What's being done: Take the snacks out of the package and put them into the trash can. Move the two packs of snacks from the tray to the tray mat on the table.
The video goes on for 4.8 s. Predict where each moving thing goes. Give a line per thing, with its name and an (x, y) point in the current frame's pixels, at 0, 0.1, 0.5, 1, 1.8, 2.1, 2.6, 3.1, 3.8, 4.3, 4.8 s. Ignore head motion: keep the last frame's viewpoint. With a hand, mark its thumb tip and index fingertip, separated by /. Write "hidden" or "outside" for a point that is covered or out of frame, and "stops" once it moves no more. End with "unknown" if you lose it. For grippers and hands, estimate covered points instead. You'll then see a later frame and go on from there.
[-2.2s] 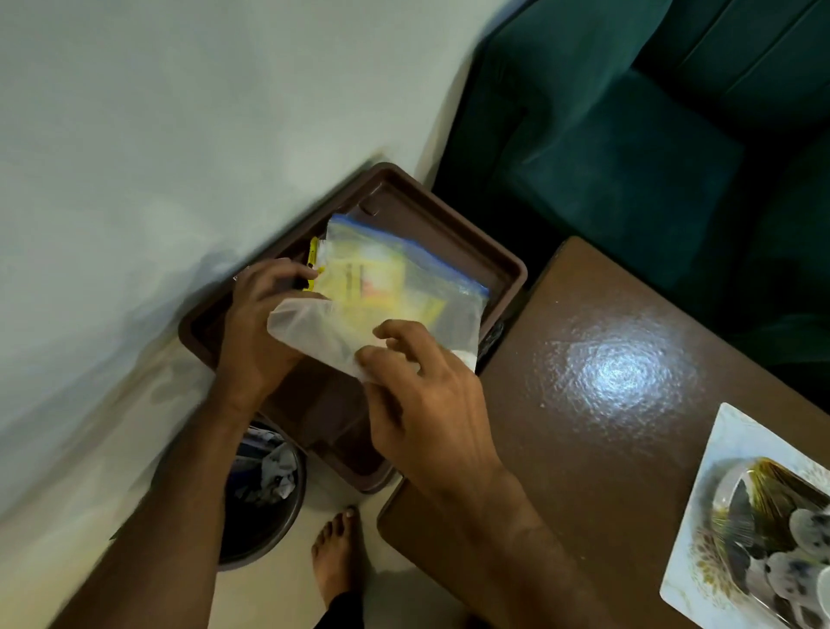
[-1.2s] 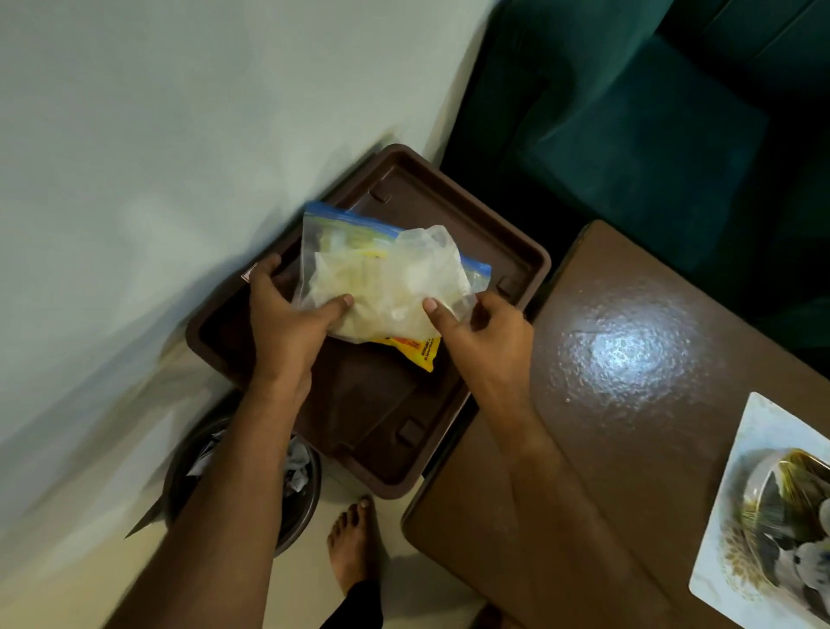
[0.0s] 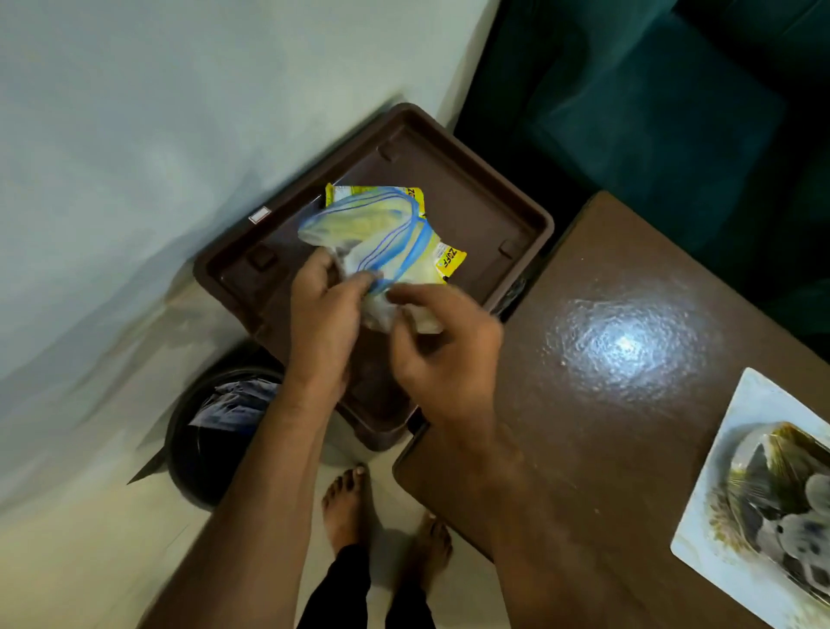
clear zip bag with blue seal: (376, 253) (371, 268) (299, 315) (209, 402) (257, 447) (261, 445) (275, 451) stops
yellow Zoff soya chunks packet: (375, 204) (375, 204) (375, 204) (375, 204) (375, 204) (375, 204) (375, 204) (375, 204) (376, 215) (410, 159) (356, 230)
yellow Zoff soya chunks packet: (438, 259) (438, 259) (438, 259) (438, 259) (438, 259) (438, 259) (438, 259) (438, 259) (385, 264) (425, 239) (416, 265)
left hand: (377, 281)/(374, 254) (369, 295)/(368, 256) (268, 342)/(252, 287) (172, 420)/(179, 399) (231, 484)/(208, 442) (228, 466)/(209, 432) (178, 435)/(145, 396) (293, 301)/(272, 265) (349, 243)/(361, 242) (335, 198)/(345, 205) (344, 246)/(320, 233)
right hand: (405, 314)/(398, 287) (427, 297)/(459, 249) (324, 350)/(306, 271) (204, 458)/(184, 410) (251, 454)/(250, 423) (246, 471)/(246, 431) (185, 460)/(180, 405) (359, 305)/(351, 256) (383, 286)/(377, 214) (419, 238)/(426, 215) (417, 288)/(458, 236)

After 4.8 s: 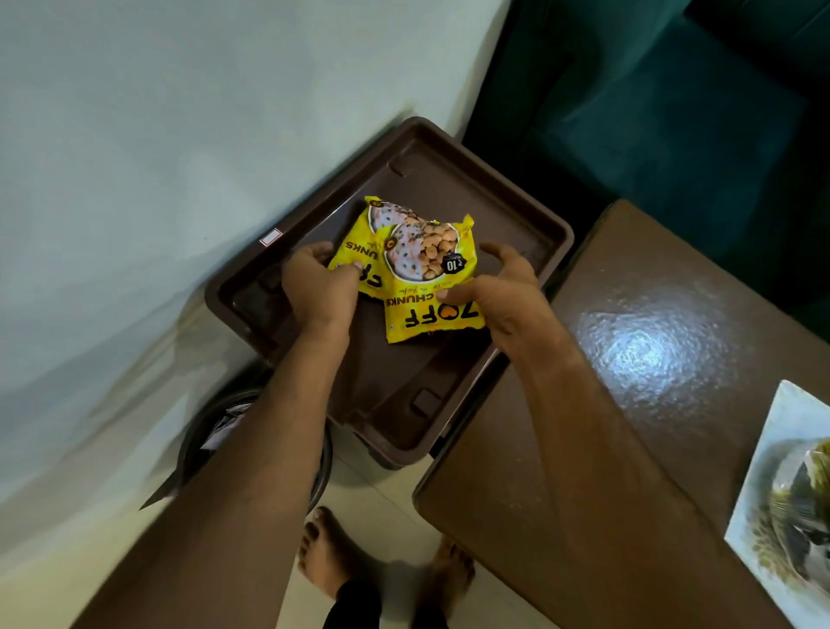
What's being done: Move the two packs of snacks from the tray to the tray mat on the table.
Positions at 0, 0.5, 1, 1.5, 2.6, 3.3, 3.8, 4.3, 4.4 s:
yellow Zoff soya chunks packet: (371, 246) (376, 234) (376, 234) (376, 234) (392, 256) (409, 264) (405, 257) (416, 267) (417, 271)
yellow Zoff soya chunks packet: (431, 279) (425, 253) (433, 277) (449, 294) (450, 248) (485, 249) (486, 251) (486, 258) (485, 263)
left hand: (358, 263)/(333, 249) (384, 220)/(395, 249) (409, 244)/(403, 278) (444, 261)/(443, 251) (379, 210)/(369, 216) (399, 252)/(416, 210) (403, 259)/(319, 278) (408, 253)/(359, 269) (417, 265)/(386, 275)
right hand: (434, 304)/(474, 249) (440, 296)/(450, 250) (486, 239)/(485, 248) (457, 209)/(464, 228) (472, 236)/(477, 231) (516, 230)/(513, 234) (517, 234)/(516, 238) (525, 244)/(521, 247) (526, 248)/(523, 250)

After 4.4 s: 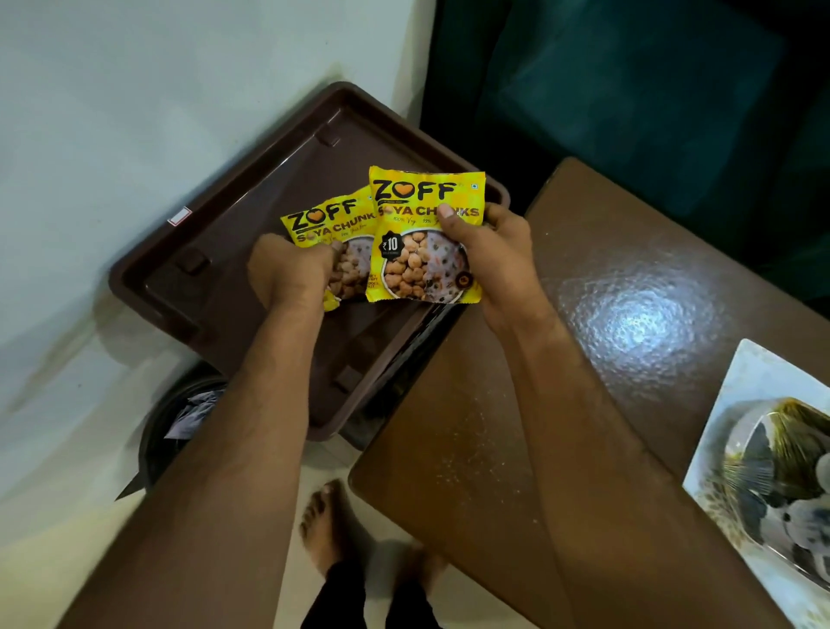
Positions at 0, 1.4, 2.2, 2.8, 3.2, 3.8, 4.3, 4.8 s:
yellow Zoff soya chunks packet: (335, 246) (490, 297) outside (827, 437) (805, 468) (789, 468) (810, 475) (808, 473)
yellow Zoff soya chunks packet: (425, 236) (606, 322) outside outside outside outside outside outside
left hand: (339, 240)/(312, 253) (511, 303)/(490, 279) outside outside/(815, 421) (809, 475)/(799, 453) (806, 461)/(765, 405) (813, 478)/(807, 420) (815, 471)/(806, 414)
right hand: (440, 214)/(443, 218) (603, 322)/(618, 303) outside outside outside outside outside outside

